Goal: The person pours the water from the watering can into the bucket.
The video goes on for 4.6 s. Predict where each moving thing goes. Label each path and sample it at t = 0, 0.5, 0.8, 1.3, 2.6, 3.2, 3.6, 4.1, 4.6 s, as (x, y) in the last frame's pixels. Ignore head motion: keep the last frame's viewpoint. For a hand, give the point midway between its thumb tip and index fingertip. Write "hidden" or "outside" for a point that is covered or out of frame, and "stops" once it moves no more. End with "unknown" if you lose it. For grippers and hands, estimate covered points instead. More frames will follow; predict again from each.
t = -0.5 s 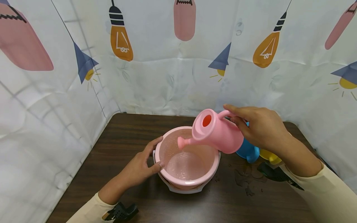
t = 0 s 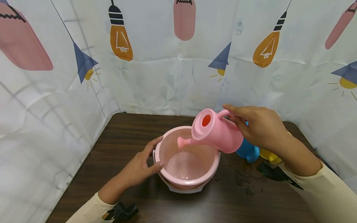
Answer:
right hand: (224, 115) (223, 114) (222, 114) (221, 114) (218, 114) (216, 114) (215, 114) (213, 114) (208, 116)

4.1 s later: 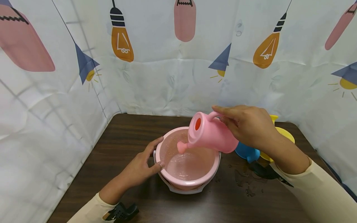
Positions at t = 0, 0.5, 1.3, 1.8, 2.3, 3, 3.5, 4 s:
pink watering can: (213, 133) (211, 134) (206, 139) (205, 141) (203, 142) (203, 141) (204, 141) (208, 138)
right hand: (213, 114) (208, 116) (197, 121) (192, 124) (189, 126) (191, 125) (192, 125) (203, 123)

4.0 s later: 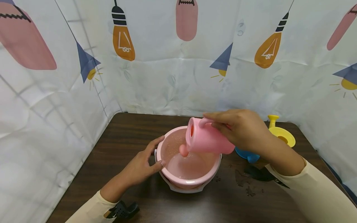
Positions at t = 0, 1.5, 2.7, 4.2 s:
pink watering can: (210, 138) (228, 133) (232, 137) (228, 139)
right hand: (204, 123) (248, 133) (243, 149) (232, 152)

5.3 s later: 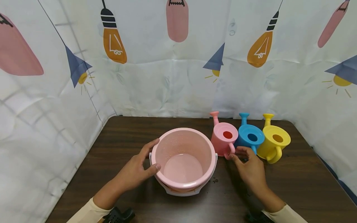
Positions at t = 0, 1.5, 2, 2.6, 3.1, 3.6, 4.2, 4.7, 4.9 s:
blue watering can: (249, 138) (249, 138) (248, 140) (248, 139) (251, 135) (255, 130) (256, 130) (253, 130) (250, 131)
right hand: (231, 153) (248, 158) (246, 158) (249, 156) (255, 154) (264, 150) (270, 148) stops

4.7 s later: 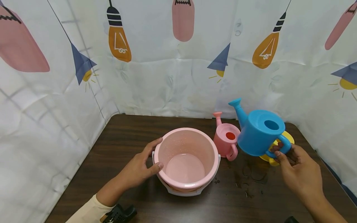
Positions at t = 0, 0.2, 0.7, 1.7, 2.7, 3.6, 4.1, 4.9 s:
blue watering can: (261, 133) (258, 133) (250, 137) (237, 141) (228, 136) (224, 135) stops
right hand: (276, 150) (275, 149) (269, 148) (260, 141) (249, 131) (243, 125) (240, 124) (239, 124)

